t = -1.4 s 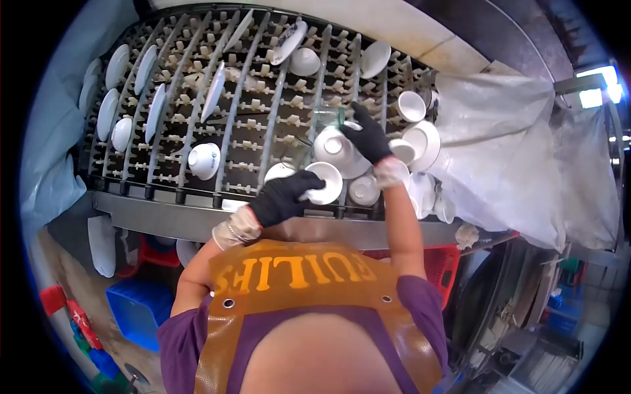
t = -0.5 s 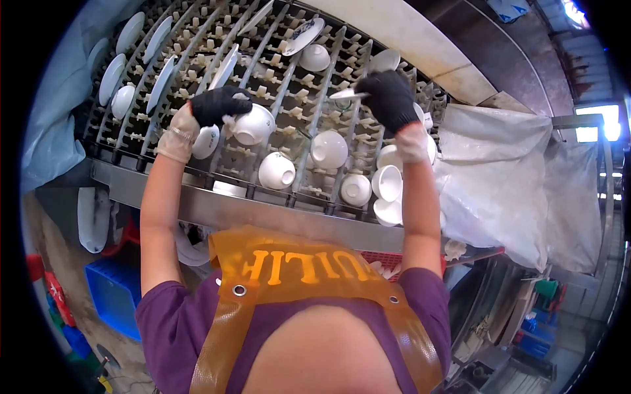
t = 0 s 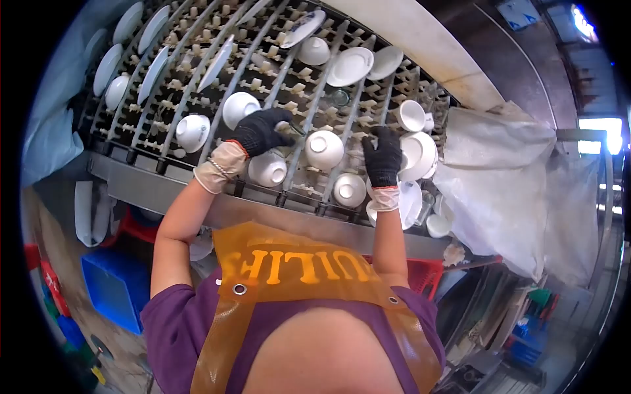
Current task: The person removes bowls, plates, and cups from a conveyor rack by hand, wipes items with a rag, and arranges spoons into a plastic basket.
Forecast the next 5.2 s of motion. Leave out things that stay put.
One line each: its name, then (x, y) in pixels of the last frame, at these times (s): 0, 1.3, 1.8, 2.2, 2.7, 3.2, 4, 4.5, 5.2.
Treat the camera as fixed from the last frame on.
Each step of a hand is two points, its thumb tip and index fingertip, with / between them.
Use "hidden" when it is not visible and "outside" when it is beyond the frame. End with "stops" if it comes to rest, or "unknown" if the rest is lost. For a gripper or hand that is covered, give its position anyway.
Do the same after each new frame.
white rice bowl: (380, 150) (367, 135) stops
white rice bowl: (410, 155) (394, 117) (374, 96) stops
white rice bowl: (411, 115) (411, 115) (412, 108) (400, 105) stops
clear drinking glass: hidden hidden hidden (422, 100) (402, 85) stops
clear drinking glass: hidden hidden hidden hidden (443, 73) (426, 87) stops
blue floral plate: hidden hidden (415, 162) (415, 162) (415, 162) (415, 162) (415, 162) (420, 156) (430, 139)
left hand: (289, 141)/(291, 117) (234, 153)/(232, 142) (207, 180)/(205, 170) (210, 188)/(204, 178) (221, 194)/(214, 185) (233, 196)/(225, 188) (258, 198)/(251, 188) (267, 204)/(260, 196) (294, 207)/(288, 199)
right hand: (364, 139)/(371, 131) (407, 127)/(410, 117) (412, 110)/(419, 92) (416, 105)/(432, 93) (432, 70)/(444, 69) (432, 88)/(441, 82) (421, 130)/(424, 107) (423, 125)/(428, 115) (423, 153)/(439, 136)

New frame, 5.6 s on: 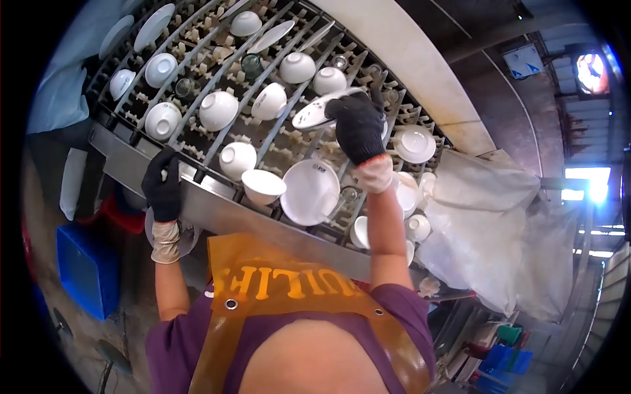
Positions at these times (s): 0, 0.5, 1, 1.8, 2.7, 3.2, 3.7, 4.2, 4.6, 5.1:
white plate with logo: (310, 192) (323, 187) (352, 128) stops
white rice bowl: (263, 186) (265, 193) (283, 175) stops
clear drinking glass: (324, 214) (324, 214) (311, 215) hidden (316, 186) stops
blue floral plate: hidden hidden (406, 196) (406, 196) (406, 196) (406, 196) (406, 195) (401, 154) stops
white rice bowl: hidden hidden (364, 233) (364, 233) (364, 233) (364, 233) (364, 233) (365, 239) (378, 214) (376, 210)
white rice bowl: hidden (391, 217) (391, 217) (391, 217) (391, 217) (391, 217) (391, 217) (379, 211) (402, 194) (402, 194)
crumpled whitish rag: hidden hidden hidden hidden hidden (386, 198) (344, 221) (371, 227) hidden hidden
left hand: (174, 161)/(170, 150) (262, 197)/(264, 186) (292, 169)/(297, 160) (317, 192)/(327, 175) (343, 208)/(346, 187) (356, 221)/(364, 191) (351, 231)/(350, 221) (372, 238)/(372, 230) (389, 214)/(393, 208) (380, 245)/(390, 232)
right hand: (341, 116)/(330, 114) (336, 166)/(340, 158) (312, 211)/(316, 195) (341, 201)/(348, 181) (398, 179)/(405, 168) (395, 203)/(397, 196) (414, 196)/(418, 178) (388, 206)/(385, 197) (392, 253)/(405, 239) (433, 260)/(437, 250)

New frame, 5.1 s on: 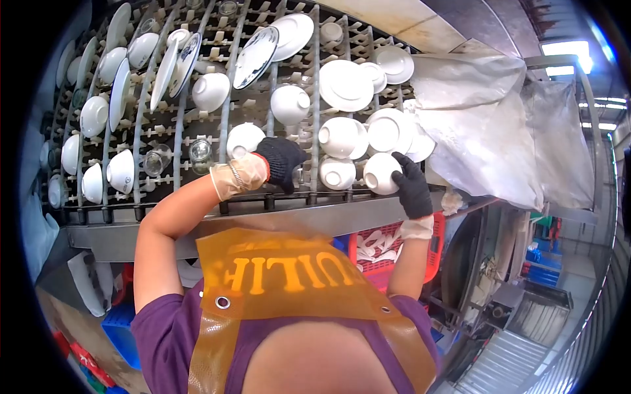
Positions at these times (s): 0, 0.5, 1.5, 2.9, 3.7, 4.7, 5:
clear drinking glass: (298, 175) (304, 146) (293, 171) stops
blue floral plate: (292, 36) (292, 36) (291, 15) (297, 28) stops
blue floral dish: (392, 65) (392, 65) (392, 65) (391, 65) (367, 49) stops
blue floral plate: (389, 131) (389, 131) (389, 131) (389, 131) (392, 129) (372, 106) (372, 106)
crumpled whitish rag: hidden hidden (250, 177) hidden (293, 134) (387, 174) (378, 189)
left hand: (289, 187)/(299, 162) (301, 168)/(303, 131) (270, 180)/(271, 159) (312, 50)/(313, 37) (307, 141)/(310, 121) (395, 180)/(399, 168) (388, 185)/(388, 174)
right hand: (393, 174)/(394, 157) (352, 135)/(355, 125) (298, 11)/outside (395, 63)/(405, 53) (402, 130)/(404, 99) (411, 135)/(412, 124) (418, 141)/(422, 122)

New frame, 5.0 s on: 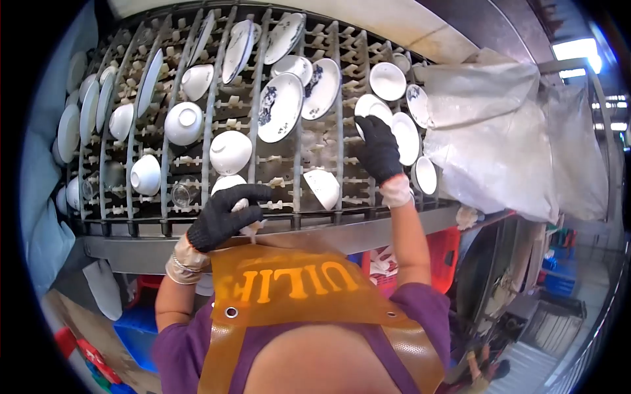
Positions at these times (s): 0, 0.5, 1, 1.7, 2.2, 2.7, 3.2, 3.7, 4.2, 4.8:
white rice bowl: (321, 188) (318, 187) (319, 181) (326, 167) stops
blue-rimmed plate: (404, 139) (378, 129) (360, 170) stops
blue floral bowl: (387, 81) (387, 81) (379, 70) (358, 77) stops
blue floral dish: (419, 105) (419, 105) (419, 105) (406, 71) (396, 62) stops
white plate: hidden hidden (415, 139) (415, 139) (417, 147) (403, 102) stops
small blue floral cup: hidden hidden (403, 198) (403, 198) (403, 198) (403, 198) (400, 139) (382, 139) stops
blue floral bowl: hidden hidden hidden (420, 190) (420, 190) (420, 190) (425, 186) (429, 182) (416, 177) (416, 177)
blue floral bowl: hidden hidden hidden hidden hidden (447, 169) (447, 169) (447, 169) (449, 147) (413, 141)
small blue floral cup: hidden hidden hidden hidden hidden (442, 137) (442, 137) (442, 137) (437, 143) (432, 149)
crumpled whitish rag: (246, 219) (305, 219) hidden hidden (333, 187) (329, 209) (340, 213) (344, 212) (356, 210) (350, 206)
left hand: (262, 214)/(270, 198) (322, 204)/(319, 200) (306, 178)/(310, 158) (386, 185)/(371, 180) (348, 179)/(346, 178) (331, 198)/(333, 190) (347, 201)/(347, 192) (346, 200)/(345, 193) (355, 198)/(357, 192) (348, 193)/(343, 186)
right hand: (357, 145)/(359, 118) (394, 114)/(394, 105) (382, 72)/(383, 66) (422, 66)/(426, 58) (419, 121)/(418, 118) (405, 173)/(403, 155) (420, 166)/(418, 153) (437, 188)/(441, 171) (452, 150)/(456, 136) (444, 129)/(447, 120)

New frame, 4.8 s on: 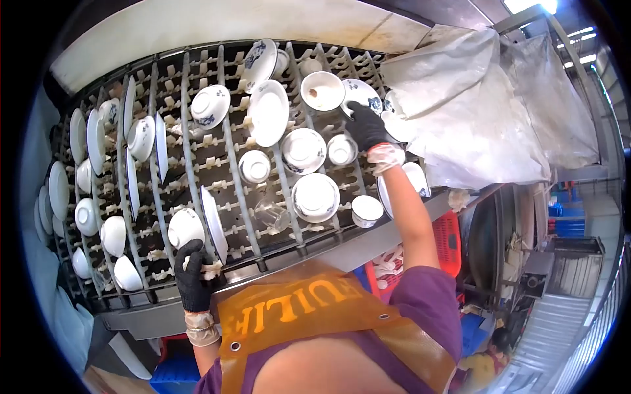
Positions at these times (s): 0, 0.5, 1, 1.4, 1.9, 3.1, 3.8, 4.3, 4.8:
blue floral dish: (362, 98) (362, 98) (345, 91) (338, 97) stops
blue floral dish: hidden hidden hidden (406, 104) (403, 102) (352, 64) stops
white flared bowl: hidden hidden hidden (391, 119) (358, 111) stops
small blue-rimmed cup: (367, 211) (367, 211) (367, 211) (367, 211) (367, 211) (367, 211) (362, 211) (349, 205) (345, 207)
white rice bowl: hidden hidden hidden hidden hidden (414, 175) (414, 175) (406, 151) (374, 144)
large blue floral plate: hidden hidden (393, 195) (393, 195) (393, 195) (393, 195) (393, 195) (393, 195) (403, 204)
crumpled whitish rag: (210, 269) (214, 269) (208, 273) (204, 276) (198, 280) (212, 279) hidden hidden (374, 218)
left hand: (200, 257)/(200, 247) (214, 262)/(207, 247) (221, 259)/(211, 241) (216, 254)/(208, 240) (195, 278)/(174, 266) (190, 284)/(190, 267) (371, 231)/(377, 215) (361, 194)/(361, 182) (382, 211)/(381, 200)
right hand: (348, 120)/(350, 106) (322, 76)/(328, 71) (358, 71)/(366, 68) (386, 125)/(394, 104) (391, 104)/(389, 97) (415, 83)/(417, 75) (414, 131)/(418, 120) (419, 157)/(416, 139) (397, 183)/(394, 176)

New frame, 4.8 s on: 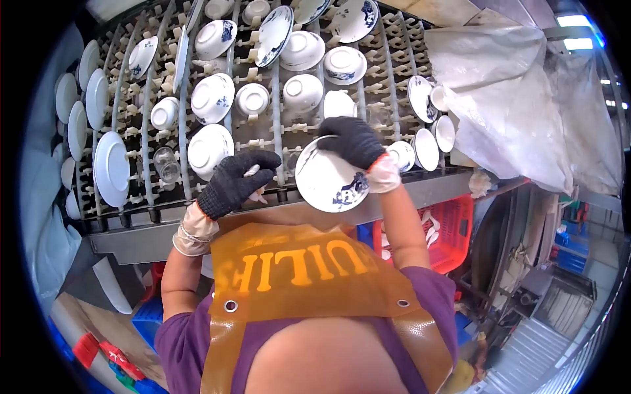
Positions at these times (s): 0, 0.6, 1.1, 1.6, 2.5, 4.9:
large blue floral plate: (332, 176) (297, 113) (314, 131) stops
clear drinking glass: hidden hidden (325, 181) (386, 129) (388, 122) (393, 98)
small blue floral cup: (399, 156) (399, 156) (396, 156) (391, 155) (376, 147) (376, 147)
blue floral plate: (422, 98) (422, 98) (422, 98) (422, 98) (422, 98) (432, 85)
crumpled whitish rag: (255, 184) (278, 177) (300, 171) hidden hidden (362, 155)
left hand: (269, 177)/(275, 162) (301, 182)/(299, 151) (319, 185)/(324, 148) (376, 150)/(371, 139) (363, 164)/(367, 132) (365, 167)/(361, 151)
right hand: (322, 144)/(323, 135) (308, 109)/(314, 107) (389, 160)/(405, 143) (385, 162)/(396, 144) (394, 129)/(393, 108) (437, 71)/(436, 66)

